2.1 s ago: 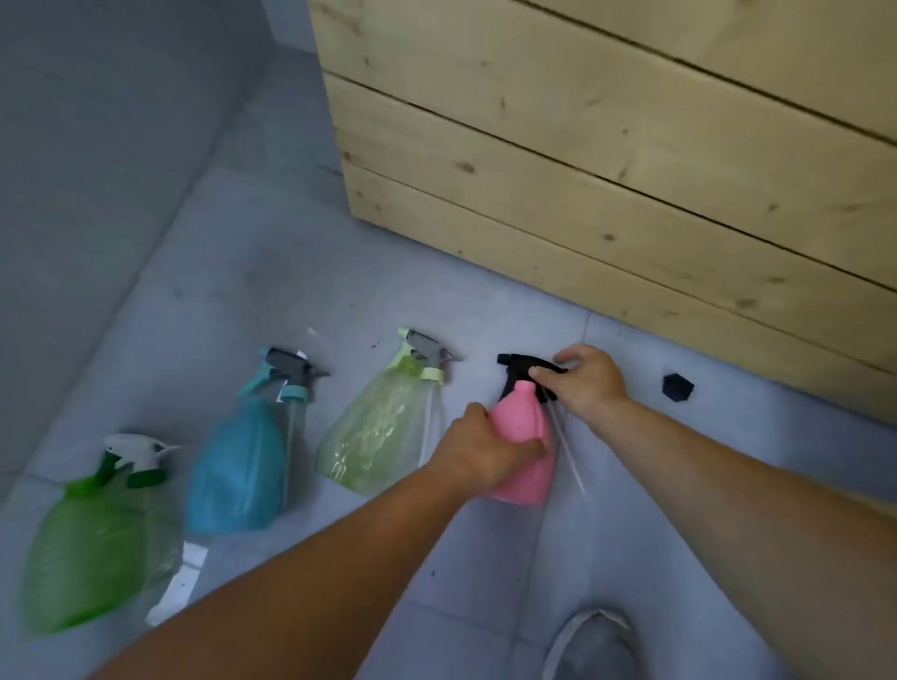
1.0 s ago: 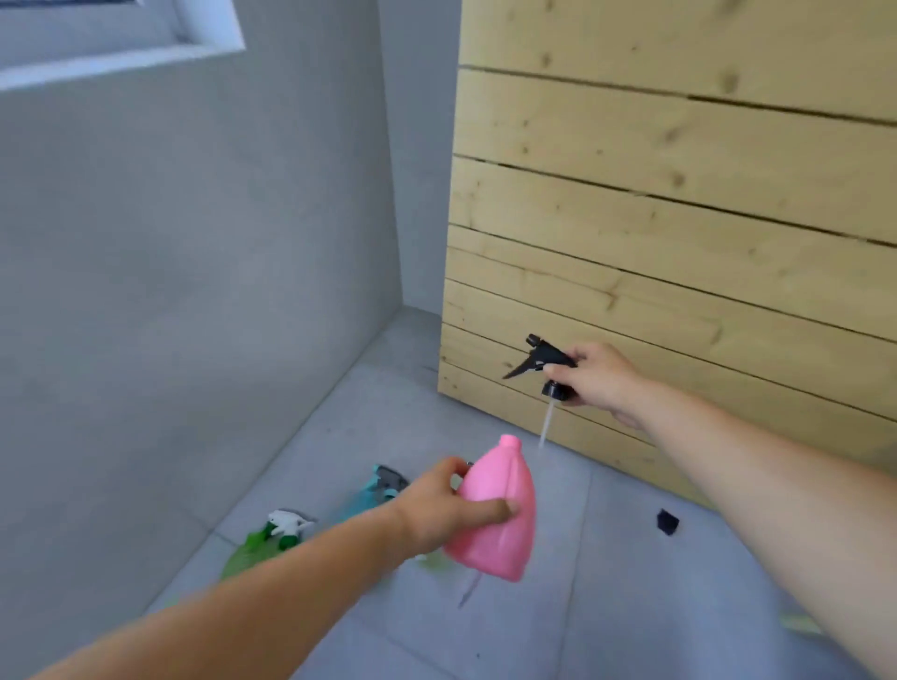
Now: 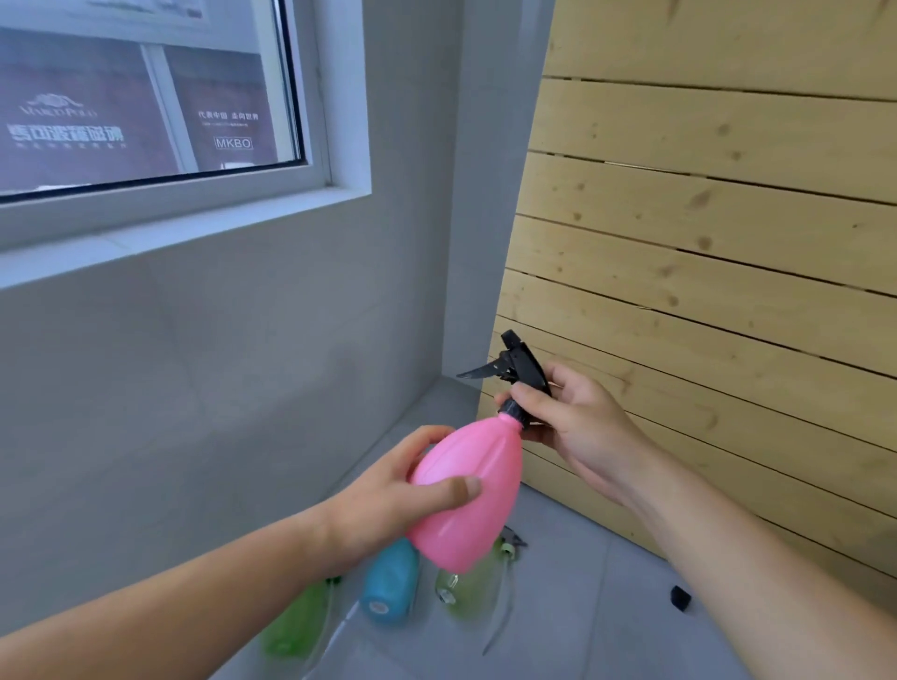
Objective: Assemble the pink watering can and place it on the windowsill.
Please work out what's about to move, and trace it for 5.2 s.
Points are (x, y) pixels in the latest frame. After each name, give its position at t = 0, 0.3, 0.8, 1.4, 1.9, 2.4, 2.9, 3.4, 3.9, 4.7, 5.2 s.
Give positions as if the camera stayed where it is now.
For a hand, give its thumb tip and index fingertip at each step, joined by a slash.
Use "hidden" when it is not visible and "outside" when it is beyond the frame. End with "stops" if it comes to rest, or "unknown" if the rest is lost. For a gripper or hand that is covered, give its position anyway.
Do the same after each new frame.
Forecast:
pink bottle: (469, 491) (461, 480) (474, 469) (480, 490) (487, 489) (492, 482) (487, 479) (492, 482) (481, 472) (400, 391) (334, 201)
black spray head: (520, 366) (510, 371) (511, 366) (499, 372) (501, 369) (506, 362) (506, 358) (498, 350) (496, 347) (371, 259) (310, 74)
left hand: (476, 488)/(473, 443) (480, 492)/(461, 427) (489, 462)/(465, 424) (482, 469)/(482, 456) (492, 446)/(483, 457) (502, 455)/(496, 479) (510, 449)/(488, 444) (511, 454)/(508, 462) (513, 451)/(487, 434) (390, 354)/(393, 360) (315, 181)/(304, 166)
right hand: (514, 387)/(507, 383) (499, 413)/(495, 383) (496, 401)/(493, 406) (492, 403)/(486, 407) (497, 400)/(485, 404) (501, 395)/(494, 396) (504, 391)/(493, 395) (501, 382)/(499, 394) (492, 381)/(482, 385) (403, 390)/(412, 354) (328, 203)/(334, 162)

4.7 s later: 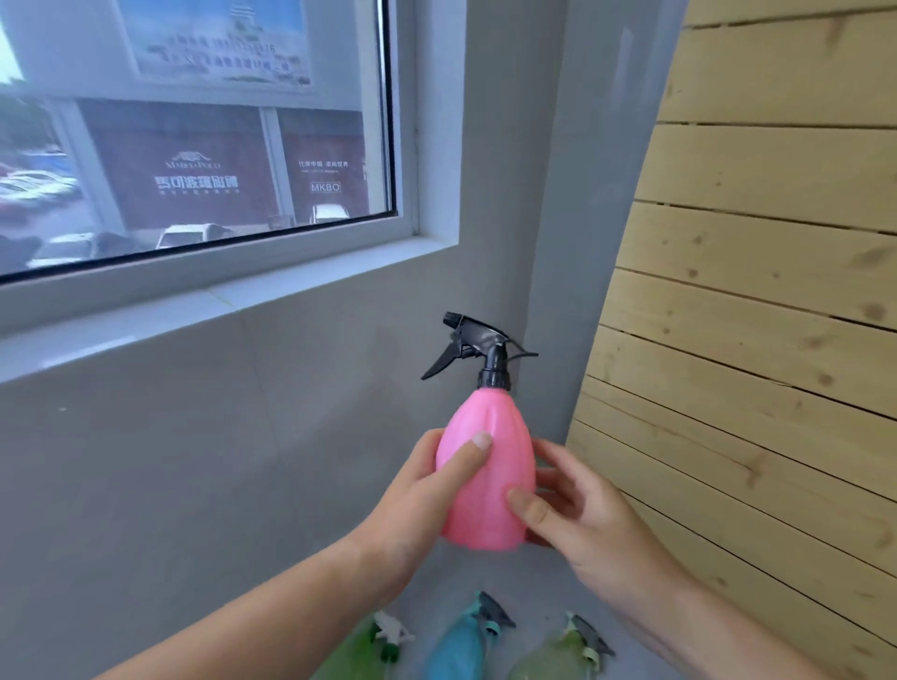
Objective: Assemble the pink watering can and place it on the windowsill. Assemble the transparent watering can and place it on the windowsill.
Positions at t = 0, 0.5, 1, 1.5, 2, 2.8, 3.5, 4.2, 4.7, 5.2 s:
pink bottle: (486, 470) (422, 251) (402, 216) (396, 212) stops
black spray head: (479, 339) (419, 136) (387, 128) stops
transparent yellowish bottle: (552, 659) (552, 659) (552, 659) (552, 659) (552, 659) (552, 659) (559, 674) (563, 659) (542, 571) (505, 595)
gray and light green spray head: (589, 637) (589, 637) (589, 637) (589, 637) (589, 637) (589, 637) (583, 626) (591, 593) (641, 443) (777, 368)
left hand: (487, 441)/(484, 439) (412, 240)/(400, 223) (400, 211)/(378, 201) (394, 213)/(374, 200) (391, 220)/(357, 200) (562, 625)/(531, 608) outside/(531, 656) (581, 668)/(543, 636) (558, 591)/(535, 525) (509, 631)/(498, 535)
right hand: (503, 490)/(509, 438) (423, 262)/(432, 220) (399, 211)/(411, 191) (394, 229)/(411, 197) (426, 251)/(446, 223) (603, 621)/(605, 623) (585, 627)/(598, 649) (591, 603)/(593, 604) (645, 456)/(642, 456) (778, 388)/(767, 383)

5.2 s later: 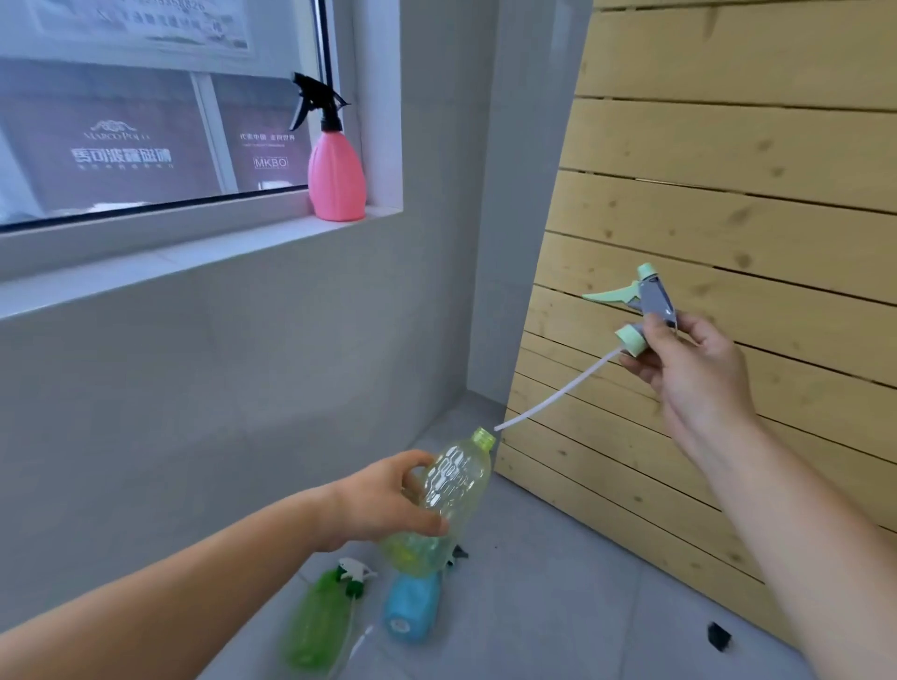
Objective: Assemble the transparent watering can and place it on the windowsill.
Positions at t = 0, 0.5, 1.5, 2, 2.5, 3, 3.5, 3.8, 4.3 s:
transparent yellowish bottle: (444, 502) (454, 516) (498, 502) (509, 505) (506, 497) (499, 490) (500, 485) (499, 480) (499, 475)
gray and light green spray head: (650, 299) (630, 328) (549, 377) (556, 380) (560, 374) (554, 373) (551, 368) (548, 359) (537, 353)
left hand: (447, 528)/(441, 461) (455, 545)/(457, 480) (505, 519)/(505, 468) (516, 519)/(520, 474) (518, 514)/(505, 452) (509, 507)/(505, 451) (513, 501)/(507, 444) (515, 499)/(500, 464) (522, 495)/(502, 465)
right hand: (651, 315)/(647, 313) (630, 345)/(620, 348) (537, 413)/(530, 385) (533, 406)/(533, 397) (533, 396)/(532, 393) (534, 405)/(530, 392) (528, 391)/(533, 394) (540, 390)/(527, 381) (526, 386)/(520, 379)

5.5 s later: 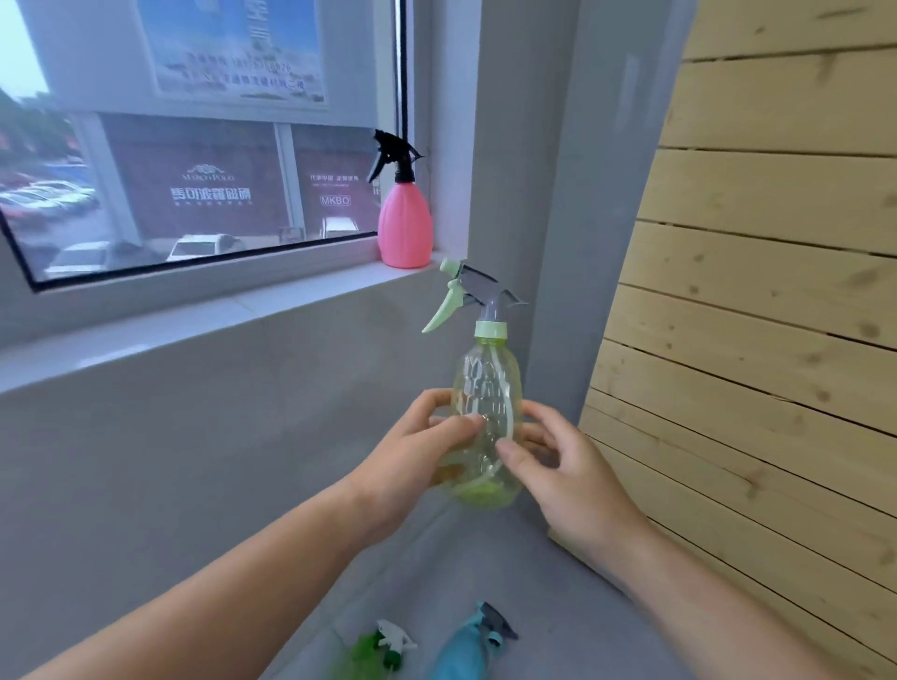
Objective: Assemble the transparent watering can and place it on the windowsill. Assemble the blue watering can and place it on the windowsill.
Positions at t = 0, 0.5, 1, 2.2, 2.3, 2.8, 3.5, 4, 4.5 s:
transparent yellowish bottle: (485, 423) (365, 239) (335, 227) stops
gray and light green spray head: (478, 287) (355, 114) (311, 123) (328, 152) stops
blue bottle: (461, 656) (461, 656) (461, 656) (461, 656) (461, 656) (461, 656) (462, 675) (473, 630) (491, 578)
gray and blue spray head: (493, 621) (493, 621) (493, 621) (493, 621) (493, 621) (493, 621) (486, 617) (504, 571) (589, 444)
left hand: (476, 421)/(479, 411) (367, 245)/(357, 229) (345, 226)/(320, 220) (410, 357)/(402, 359) (436, 426)/(425, 426) (484, 638)/(447, 608) (484, 668)/(451, 665) (496, 622)/(465, 613) (520, 595)/(497, 551)
right hand: (496, 441)/(495, 405) (376, 230)/(392, 200) (344, 219)/(361, 191) (453, 376)/(458, 370) (474, 427)/(479, 423) (506, 603)/(510, 604) (479, 627)/(497, 630) (498, 586)/(507, 583) (580, 460)/(586, 460)

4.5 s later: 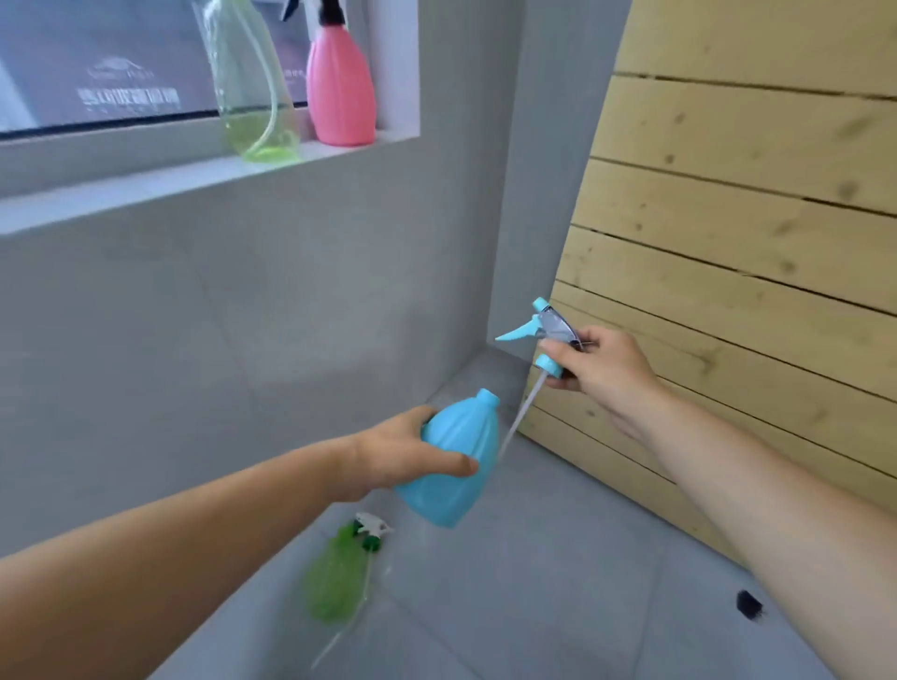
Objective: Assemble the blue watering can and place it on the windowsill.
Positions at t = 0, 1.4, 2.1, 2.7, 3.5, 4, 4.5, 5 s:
blue bottle: (451, 460) (489, 457) (521, 461) (522, 467) (514, 462) (502, 457) (510, 440) (470, 380)
gray and blue spray head: (552, 327) (562, 331) (559, 337) (546, 340) (542, 324) (531, 313) (544, 304) (462, 239)
left hand: (480, 472)/(460, 438) (513, 463)/(510, 412) (558, 479)/(508, 434) (563, 458)/(517, 436) (526, 426)/(535, 440) (524, 436)/(532, 430) (550, 432)/(515, 409) (479, 352)/(471, 356)
right hand: (542, 343)/(549, 345) (533, 380)/(527, 356) (541, 369)/(536, 358) (533, 370)/(531, 368) (543, 350)/(528, 353) (533, 349)/(521, 343) (538, 340)/(528, 336) (512, 354)/(499, 335)

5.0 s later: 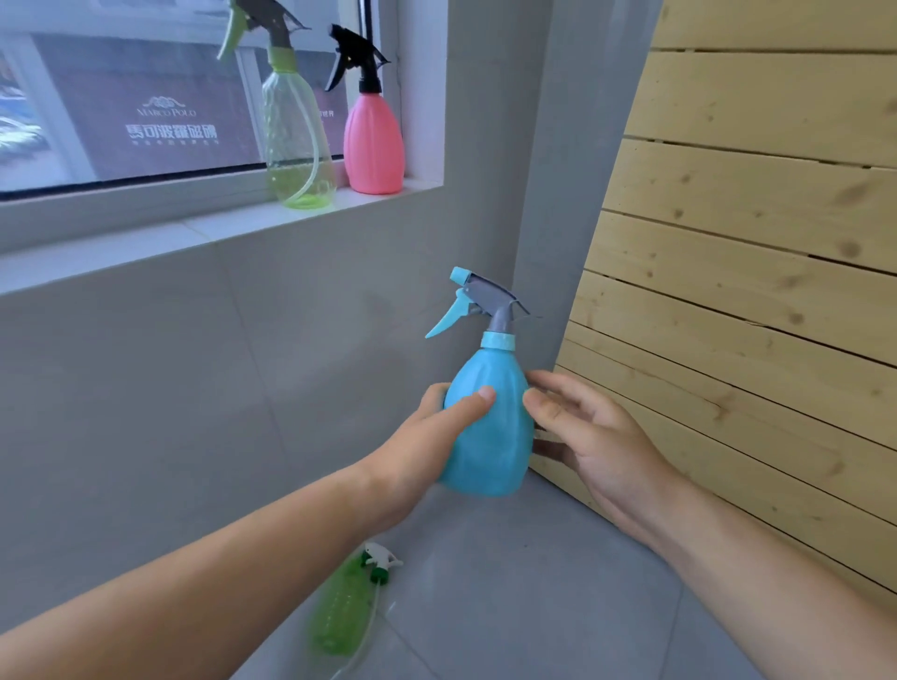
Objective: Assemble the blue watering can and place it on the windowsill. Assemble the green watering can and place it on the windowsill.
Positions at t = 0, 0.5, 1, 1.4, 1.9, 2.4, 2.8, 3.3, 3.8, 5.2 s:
blue bottle: (486, 421) (326, 238) (184, 155) (189, 164) stops
gray and blue spray head: (485, 296) (332, 66) outside (123, 21) (132, 23) stops
green ribbed bottle: (343, 607) (343, 607) (343, 607) (343, 607) (343, 607) (343, 607) (343, 607) (343, 607) (324, 520) (451, 517)
white and green spray head: (380, 558) (380, 558) (380, 558) (380, 558) (380, 558) (380, 558) (380, 558) (380, 558) (380, 555) (676, 318)
left hand: (495, 395)/(487, 396) (310, 227)/(300, 229) (156, 144)/(166, 154) (162, 167)/(166, 147) (174, 179)/(159, 145) (181, 228)/(184, 217) (326, 442)/(326, 436) (346, 576)/(323, 568) (359, 585)/(333, 600) (465, 517)/(444, 448)
right hand: (527, 397)/(514, 378) (315, 235)/(355, 180) (167, 131)/(193, 92) (172, 149)/(203, 115) (183, 157)/(227, 116) (301, 249)/(318, 235) (379, 437)/(385, 431) (382, 549)/(397, 546) (368, 557)/(393, 555) (672, 336)/(658, 336)

